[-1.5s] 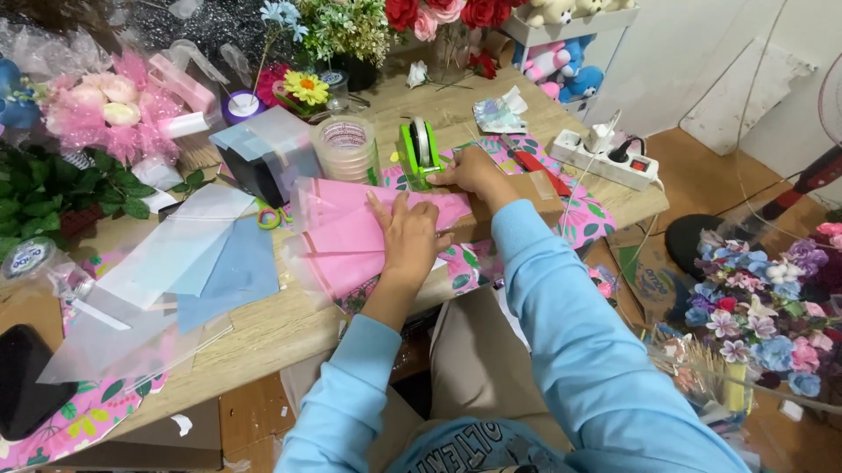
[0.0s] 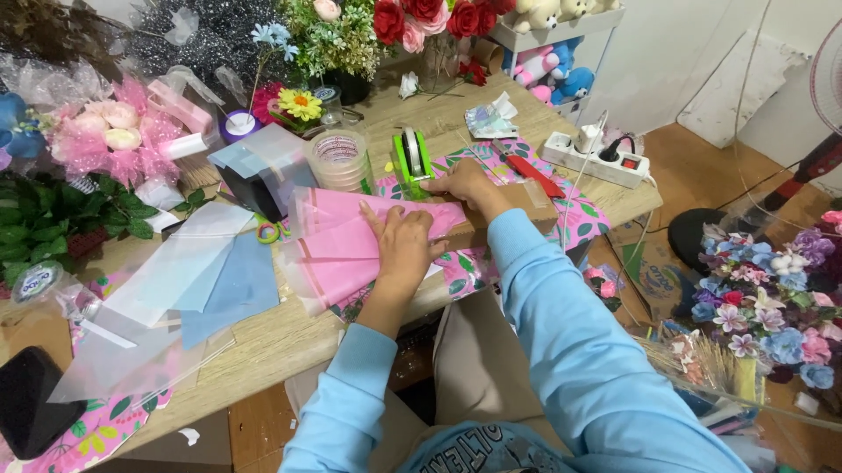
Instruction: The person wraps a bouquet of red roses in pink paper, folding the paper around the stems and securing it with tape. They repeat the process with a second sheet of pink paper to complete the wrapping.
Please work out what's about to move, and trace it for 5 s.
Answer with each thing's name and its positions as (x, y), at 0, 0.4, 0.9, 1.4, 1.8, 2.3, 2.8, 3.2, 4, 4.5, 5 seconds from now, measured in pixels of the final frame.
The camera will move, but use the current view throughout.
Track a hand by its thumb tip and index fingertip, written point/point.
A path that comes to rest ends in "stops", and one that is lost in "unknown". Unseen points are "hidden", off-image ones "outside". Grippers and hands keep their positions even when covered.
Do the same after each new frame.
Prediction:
right hand: (424, 185)/(439, 189) (428, 191)/(437, 190) (425, 199)/(441, 194) (429, 201)/(438, 203) (432, 207)/(436, 205) (431, 208)/(428, 200) (433, 211)/(431, 200) (435, 217)/(429, 198) (438, 229)/(436, 208) (443, 240)/(438, 212) (443, 248)/(437, 235)

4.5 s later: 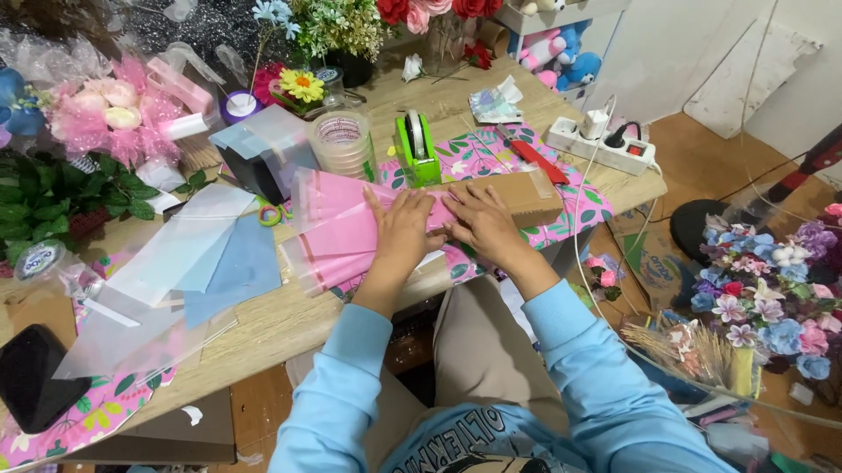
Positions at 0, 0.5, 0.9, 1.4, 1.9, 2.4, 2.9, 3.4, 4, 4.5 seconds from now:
rose bouquet with pink paper and cardboard base: (414, 218) (414, 218) (416, 217) (416, 218) (419, 216) (416, 217) (409, 205) (377, 126) (366, 122) (314, 170)
left hand: (443, 240)/(433, 201) (440, 240)/(433, 201) (441, 242)/(433, 202) (440, 240)/(434, 203) (442, 243)/(435, 201) (464, 264)/(468, 243) (424, 288)/(424, 295) (425, 245)/(376, 235) (152, 129)/(38, 49) (24, 18)/(26, 37)
right hand: (447, 227)/(443, 199) (447, 235)/(441, 221) (444, 232)/(441, 218) (446, 232)/(442, 215) (455, 240)/(442, 214) (474, 238)/(463, 203) (468, 227)/(464, 198) (439, 222)/(433, 190) (430, 230)/(423, 195) (419, 237)/(406, 212)

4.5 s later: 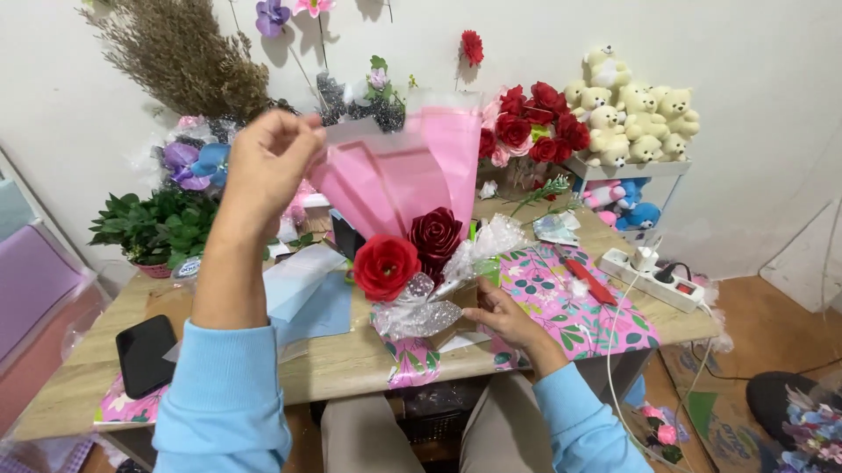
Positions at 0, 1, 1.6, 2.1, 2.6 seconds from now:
rose bouquet with pink paper and cardboard base: (418, 236) (435, 257) (452, 298) (419, 311) (427, 317)
left hand: (325, 133)/(320, 140) (340, 144)/(338, 120) (494, 372)/(454, 331) (423, 344)/(412, 314) (422, 359)/(424, 333)
right hand: (476, 312)/(470, 289) (514, 309)/(516, 268) (508, 343)/(515, 329) (508, 257)/(513, 253) (487, 248)/(504, 258)

